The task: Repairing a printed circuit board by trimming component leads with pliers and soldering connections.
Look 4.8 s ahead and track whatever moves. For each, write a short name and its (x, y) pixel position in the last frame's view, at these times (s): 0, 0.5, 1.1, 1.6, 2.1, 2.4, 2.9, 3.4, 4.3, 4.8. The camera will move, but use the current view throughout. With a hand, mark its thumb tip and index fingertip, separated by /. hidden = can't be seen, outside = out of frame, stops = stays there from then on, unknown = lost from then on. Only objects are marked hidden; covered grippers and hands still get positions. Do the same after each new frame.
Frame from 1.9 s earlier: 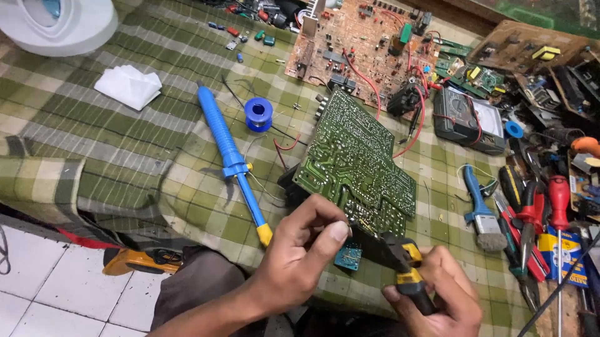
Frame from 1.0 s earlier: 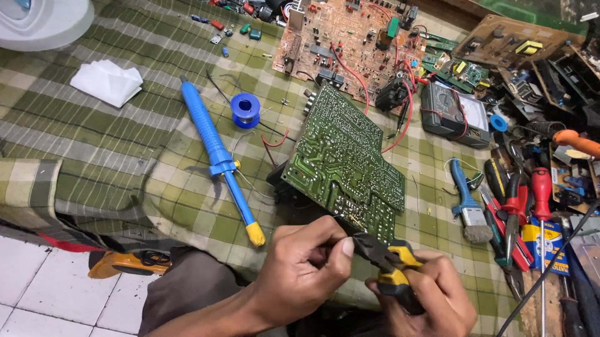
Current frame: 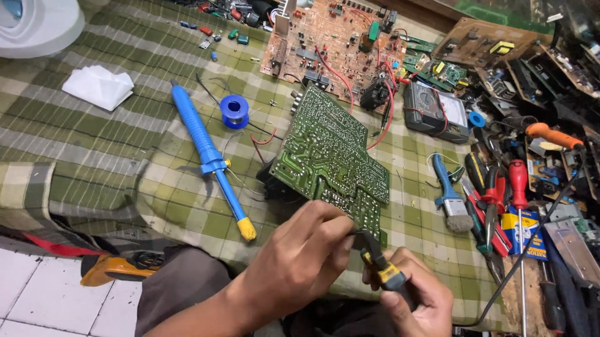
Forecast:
yellow and black cutting pliers: (380, 264) (389, 261) (383, 269) (419, 222) stops
short thin black wire: hidden hidden hidden (340, 234) (355, 247) (353, 245) (356, 244) (365, 277) (309, 285) (314, 295)
left hand: (348, 239)/(348, 226) (349, 243)/(339, 245) (352, 254)/(349, 245) (331, 245)/(328, 234) (349, 257)/(347, 255) (347, 254)/(347, 251) (352, 256)/(349, 256) (355, 280)/(346, 278) (341, 279)/(321, 294) (320, 293)/(301, 307)
right hand: (387, 293)/(377, 292) (370, 276)/(387, 274) (398, 297)/(373, 287) (413, 233)/(428, 233) (360, 253)/(359, 243) (356, 240)/(361, 238) (359, 243)/(361, 244) (367, 281)/(373, 274) (349, 289)/(354, 287) (345, 294)/(344, 292)

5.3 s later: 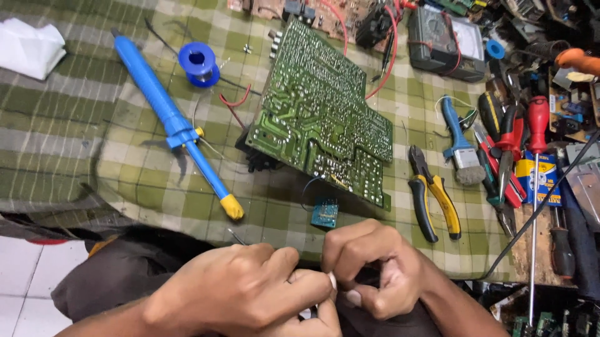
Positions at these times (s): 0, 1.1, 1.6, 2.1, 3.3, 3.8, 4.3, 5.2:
short thin black wire: (305, 288) hidden hidden (288, 286) (308, 300) (308, 304) (310, 298) (308, 285)
left hand: (298, 279)/(297, 292) (297, 300)/(292, 318) (286, 333)/(284, 333) (274, 286)/(261, 293) (298, 304)/(290, 297) (303, 308)/(273, 316) (290, 293)/(283, 310) (289, 280)/(280, 290)
right hand: (342, 293)/(347, 290) (320, 321)/(330, 308) outside/(328, 331) (337, 277)/(345, 253) (308, 307)/(321, 294) (310, 312)/(320, 302) (313, 302)/(325, 297) (315, 286)/(322, 278)

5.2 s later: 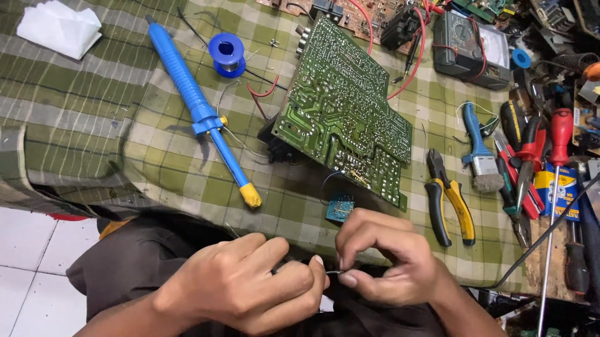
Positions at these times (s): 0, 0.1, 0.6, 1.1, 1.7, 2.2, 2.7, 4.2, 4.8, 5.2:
short thin black wire: (332, 272) (333, 275) (331, 276) hidden hidden hidden (330, 247) (377, 261) (396, 283) (438, 245)
left hand: (316, 265)/(305, 274) (316, 267)/(314, 273) (320, 274)/(314, 270) (324, 318)/(295, 327) (265, 279)/(210, 285) (292, 246)/(260, 257) (322, 251)/(295, 257) (376, 266)/(331, 266) (393, 285)/(354, 280) (428, 253)/(401, 249)
right hand: (338, 274)/(345, 267) (340, 275)/(346, 267) (335, 277)/(344, 270) (346, 325)/(346, 319) (469, 315)/(422, 335) (337, 233)/(341, 220) (341, 252)/(340, 241) (383, 256)/(379, 249) (411, 285)/(401, 270) (457, 249)/(465, 207)

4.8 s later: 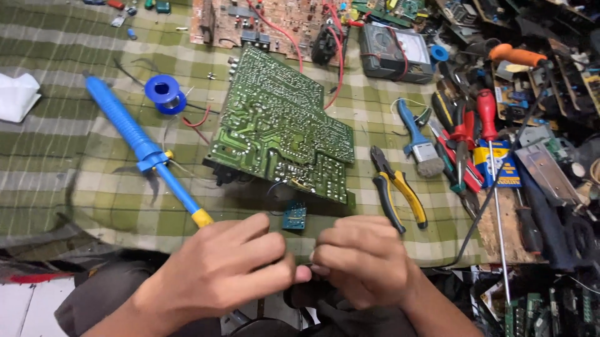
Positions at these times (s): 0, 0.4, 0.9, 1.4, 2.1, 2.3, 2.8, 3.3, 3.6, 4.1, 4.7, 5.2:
green circuit board: (281, 124) (281, 124) (281, 124) (281, 124) (281, 124) (281, 124) (282, 125) (243, 117) stops
short thin black wire: (310, 268) (339, 227) (388, 219) (363, 206) (359, 215) hidden hidden hidden hidden (293, 195) hidden hidden
left hand: (305, 270)/(274, 273) (331, 236)/(306, 236) (382, 224)/(357, 225) (357, 207)/(330, 205) (330, 209)/(338, 214) (334, 203)/(319, 198) (287, 164)/(266, 167) (269, 174)/(266, 167) (278, 194)/(268, 190) (280, 188)/(270, 192) (252, 196)/(260, 198) (257, 188)/(267, 190)
right hand: (321, 266)/(318, 257) (359, 227)/(360, 191) (397, 215)/(394, 227) (365, 205)/(369, 199) (364, 211)/(365, 215) (378, 203)/(377, 196) (336, 212)/(341, 200) (284, 210)/(301, 198) (310, 198)/(317, 167) (310, 199)/(308, 190) (456, 121)/(460, 112) (517, 61)/(517, 56)

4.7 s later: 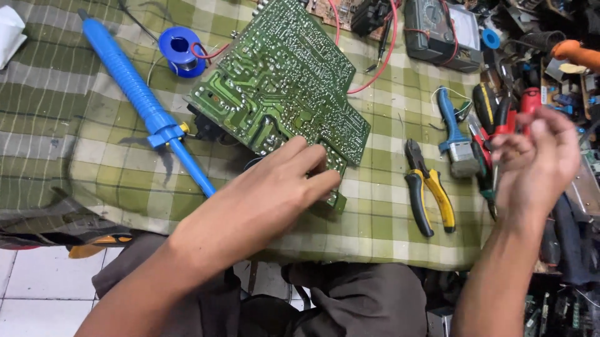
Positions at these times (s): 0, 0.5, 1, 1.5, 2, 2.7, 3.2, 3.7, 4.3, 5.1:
green circuit board: (283, 95) (283, 95) (283, 95) (304, 90) (306, 93) (294, 96) (288, 99) (283, 104) stops
orange soldering iron: (566, 51) (569, 49) (507, 133) (439, 225) (420, 232) (418, 236) stops
left hand: (299, 194)/(310, 198) (308, 186)/(323, 192) (326, 188)/(329, 193) (343, 185)/(338, 188) (345, 182)/(342, 184) (337, 188)/(333, 187) (334, 187)/(323, 190) (291, 174)/(312, 187) (301, 172)/(309, 189) (308, 173)/(314, 188)
right hand: (530, 125)/(536, 116) (599, 61)/outside unknown

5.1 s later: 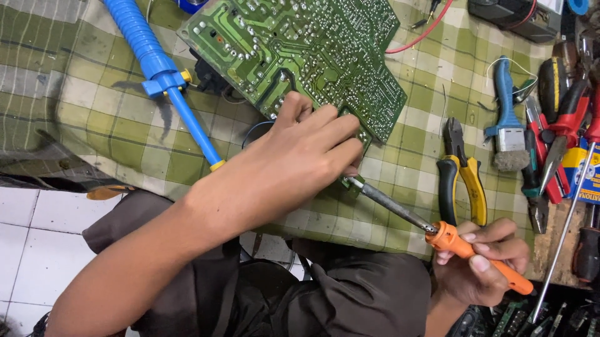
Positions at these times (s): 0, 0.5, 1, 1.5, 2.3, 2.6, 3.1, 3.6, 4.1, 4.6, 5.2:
left hand: (326, 147)/(332, 166) (318, 143)/(327, 165) (314, 145)/(322, 163) (324, 154)/(329, 169) (314, 146)/(327, 167) (330, 147)/(326, 160) (326, 143)/(323, 162) (323, 144)/(322, 162) (321, 141)/(319, 165) (320, 147)/(321, 163) (335, 155)/(321, 161)

